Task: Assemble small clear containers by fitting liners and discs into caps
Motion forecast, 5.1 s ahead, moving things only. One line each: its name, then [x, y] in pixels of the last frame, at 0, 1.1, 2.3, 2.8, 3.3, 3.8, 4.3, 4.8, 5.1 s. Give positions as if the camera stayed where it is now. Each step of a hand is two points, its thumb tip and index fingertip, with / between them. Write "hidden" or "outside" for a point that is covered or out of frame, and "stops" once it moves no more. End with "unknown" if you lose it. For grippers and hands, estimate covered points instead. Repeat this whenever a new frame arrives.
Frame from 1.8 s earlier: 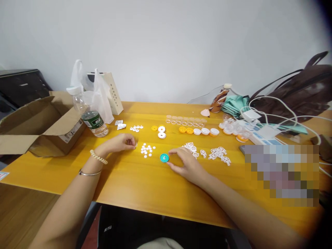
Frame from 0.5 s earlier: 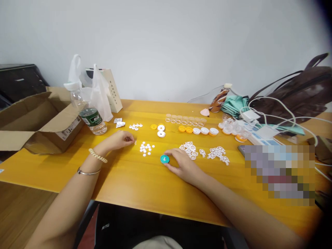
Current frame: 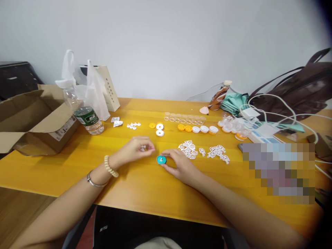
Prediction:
left hand: [153, 149]/[152, 151] [160, 159]/[164, 158] [159, 164]/[165, 162] [159, 164]/[164, 161] [156, 165]/[163, 164] [155, 165]/[163, 158] [150, 151]/[155, 147] [140, 144]/[143, 144] [142, 146]/[146, 146]
right hand: [164, 164]/[162, 156] [165, 165]/[163, 156] [165, 166]/[164, 161] [165, 166]/[164, 163] [164, 165]/[164, 164] [167, 159]/[164, 159] [166, 160]/[163, 158] [167, 161]/[165, 154] [168, 161]/[165, 154]

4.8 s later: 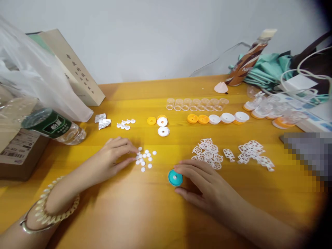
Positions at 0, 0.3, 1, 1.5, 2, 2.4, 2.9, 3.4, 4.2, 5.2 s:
left hand: [134, 157]/[140, 155] [138, 158]/[144, 156] [161, 180]/[168, 176] [166, 183]/[170, 180] [164, 183]/[171, 179] [159, 186]/[170, 180] [147, 163]/[151, 158] [149, 164]/[150, 164] [158, 180]/[162, 175] [174, 185]/[172, 171]
right hand: [180, 184]/[175, 174] [180, 184]/[174, 175] [178, 180]/[172, 173] [178, 183]/[173, 175] [179, 183]/[174, 177] [178, 184]/[174, 177] [176, 188]/[173, 176] [183, 183]/[177, 174] [187, 185]/[179, 178] [184, 180]/[178, 179]

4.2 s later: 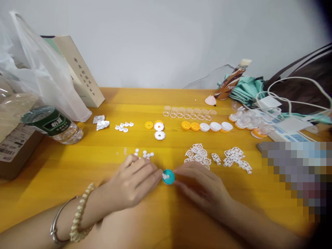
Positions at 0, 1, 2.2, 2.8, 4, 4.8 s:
small white disc: [164, 176] [165, 177] [165, 176] [165, 176] [172, 186] [172, 179]
small white disc: hidden hidden hidden hidden [173, 178] [171, 171]
left hand: [155, 179]/[159, 174] [169, 184]/[167, 172] [169, 183]/[166, 174] [168, 184]/[167, 174] [164, 191]/[179, 173] [161, 180]/[170, 170]
right hand: [180, 182]/[174, 176] [178, 180]/[172, 179] [179, 183]/[172, 181] [181, 182]/[172, 181] [178, 192]/[176, 169] [175, 188]/[172, 169]

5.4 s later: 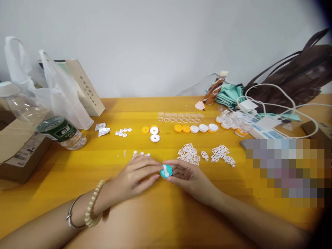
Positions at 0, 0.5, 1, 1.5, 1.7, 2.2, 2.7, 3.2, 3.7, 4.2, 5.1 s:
teal round cap: [166, 172] [172, 162] [183, 170] [183, 166] [182, 165] [174, 169] [174, 169] [172, 169] [171, 173] stops
white round cap: [203, 128] [203, 128] [203, 128] [206, 129] [206, 127] [147, 158] [155, 163] [158, 163] [158, 166] [160, 168] [161, 170]
tiny translucent insert: [166, 171] [172, 171] [182, 170] [183, 165] [182, 164] hidden hidden hidden hidden hidden hidden
small white disc: [167, 175] [173, 166] [184, 175] [184, 170] [183, 169] [174, 172] [175, 172] [172, 172] [171, 176] [171, 175] hidden
small white disc: [164, 167] [171, 159] [181, 165] [182, 161] [182, 160] [173, 165] [173, 166] [172, 166] [170, 169] [171, 169] hidden
left hand: [154, 178]/[165, 170] [152, 152]/[157, 144] [209, 132]/[208, 127] [216, 130]/[215, 125] [214, 126]/[214, 121] [144, 162]/[151, 154] [151, 163]/[154, 152] [160, 173]/[161, 161] [159, 172]/[161, 161] [162, 174]/[163, 162] [164, 180]/[165, 167]
right hand: [168, 181]/[164, 166] [172, 171]/[170, 156] [184, 183]/[181, 159] [185, 177]/[182, 156] [184, 175]/[181, 155] [175, 180]/[171, 162] [173, 175]/[171, 161] [172, 178]/[172, 163] [170, 180]/[170, 166] [170, 180]/[169, 166] [168, 183]/[166, 170]

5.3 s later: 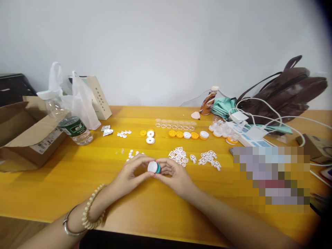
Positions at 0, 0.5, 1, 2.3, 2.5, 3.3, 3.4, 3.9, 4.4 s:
white round cap: [153, 167] [152, 168] [152, 170] [151, 173] stops
left hand: [152, 173]/[154, 162] [152, 173]/[155, 163] [152, 175]/[156, 166] [151, 179]/[156, 169] [151, 179]/[156, 168] [149, 177]/[157, 167] [150, 178]/[156, 165] [149, 179]/[154, 169] [153, 181]/[156, 166]
right hand: [153, 175]/[154, 164] [153, 178]/[156, 165] [153, 178]/[156, 167] [153, 182]/[154, 171] [153, 181]/[154, 170] [154, 178]/[156, 168] [154, 179]/[156, 168] [153, 178]/[157, 167] [193, 160]/[199, 157]

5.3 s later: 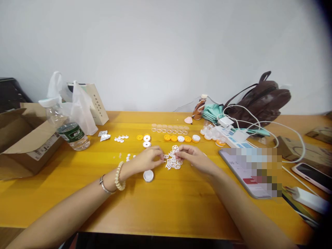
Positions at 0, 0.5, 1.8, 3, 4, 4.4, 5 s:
white lattice liner: [175, 149] [164, 161] [160, 168] [160, 169] [171, 148] [167, 151] [162, 157]
white lattice liner: [166, 157] [153, 162] [157, 167] [158, 167] hidden hidden hidden
white lattice liner: hidden hidden [164, 155] [164, 155] [165, 156] [161, 153] [148, 155]
left hand: [163, 161]/[164, 162] [151, 158]/[152, 157] [157, 168]/[161, 164] [162, 169]/[163, 165] [164, 158]/[167, 155] [161, 155]/[160, 156] [150, 158]/[151, 153]
right hand: [176, 152]/[178, 156] [165, 161]/[165, 167] [163, 167]/[164, 174] [160, 168]/[165, 174] [174, 149]/[176, 150] [170, 155]/[172, 154] [165, 161]/[169, 161]

